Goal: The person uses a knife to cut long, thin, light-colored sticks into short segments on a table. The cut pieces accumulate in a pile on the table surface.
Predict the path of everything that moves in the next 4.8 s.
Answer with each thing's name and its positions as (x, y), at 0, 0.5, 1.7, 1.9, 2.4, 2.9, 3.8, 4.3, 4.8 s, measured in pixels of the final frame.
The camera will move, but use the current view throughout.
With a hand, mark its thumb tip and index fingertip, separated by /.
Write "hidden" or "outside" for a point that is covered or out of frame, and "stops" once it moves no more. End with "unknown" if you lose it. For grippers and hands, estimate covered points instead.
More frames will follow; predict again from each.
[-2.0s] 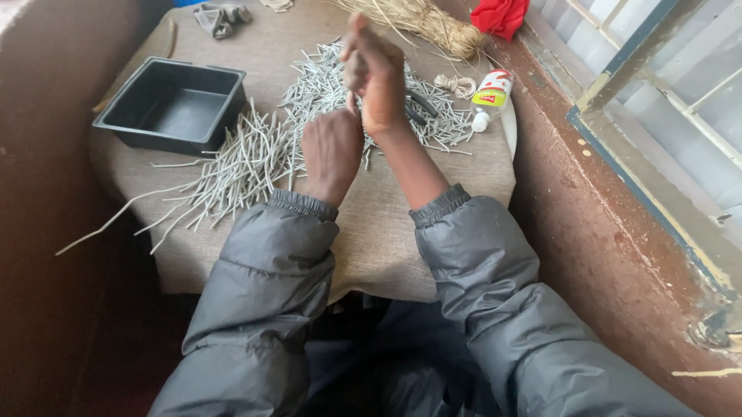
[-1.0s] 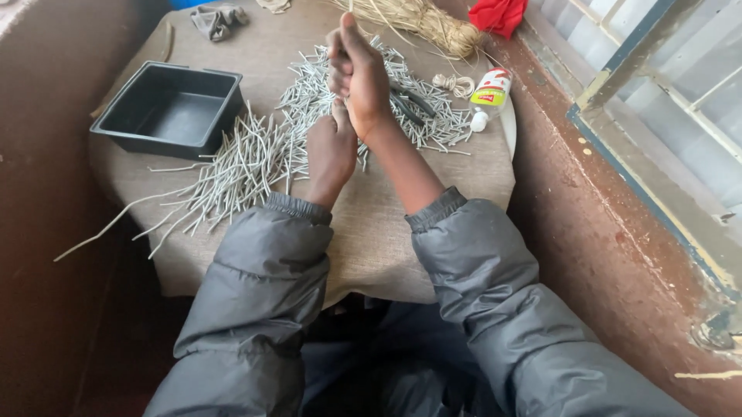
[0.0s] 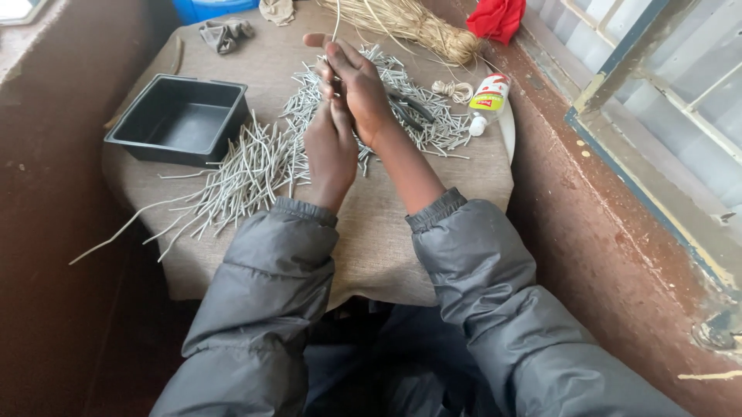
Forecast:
long thin light-colored stick: (334, 41) (322, 55) (320, 64) (310, 76) (326, 75) (334, 54) (358, 61) (329, 48) (348, 58)
left hand: (335, 103)/(349, 115) (323, 99)/(334, 125) (340, 109)/(342, 143) (358, 130)/(349, 158) (345, 112)/(344, 146) (342, 115)/(347, 150) (339, 105)/(348, 147) (333, 110)/(341, 123) (360, 124)/(355, 133)
right hand: (324, 48)/(307, 41) (314, 65)/(296, 72) (317, 59)/(300, 65) (306, 67)/(292, 77) (321, 58)/(321, 91) (333, 39)/(320, 56) (369, 27)/(369, 39) (331, 40)/(306, 43) (343, 53)/(330, 59)

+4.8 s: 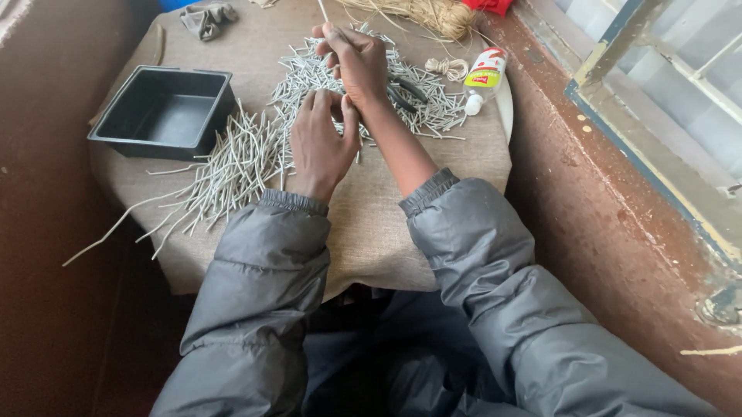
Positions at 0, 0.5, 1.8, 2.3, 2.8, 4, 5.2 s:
long thin light-colored stick: (330, 32) (317, 34) (340, 22) (320, 29) (349, 25) (335, 28) (331, 29)
left hand: (347, 102)/(342, 112) (356, 115)/(349, 116) (336, 97)/(338, 119) (320, 83)/(316, 107) (356, 109)/(338, 111) (347, 122)/(349, 128) (345, 119)/(351, 124)
right hand: (325, 27)/(312, 34) (312, 33)/(310, 57) (336, 11)/(320, 32) (322, 30)/(296, 46) (342, 24)/(322, 34) (331, 11)/(307, 24) outside/(307, 14)

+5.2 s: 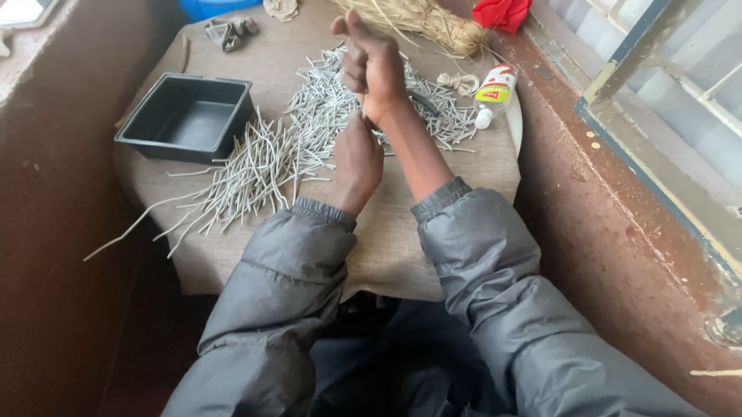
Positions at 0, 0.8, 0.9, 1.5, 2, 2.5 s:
long thin light-colored stick: (354, 46) (362, 31) (350, 24) (318, 108) (329, 147) (327, 146)
left hand: (362, 131)/(367, 136) (329, 51)/(354, 78) (317, 38)/(336, 51) (327, 68)/(347, 57) (346, 101)/(368, 87) (342, 96)/(362, 90)
right hand: (347, 15)/(332, 33) (363, 16)/(343, 11) (349, 29)/(335, 28) (311, 68)/(312, 92) (420, 99)/(421, 87) (424, 89)/(414, 100)

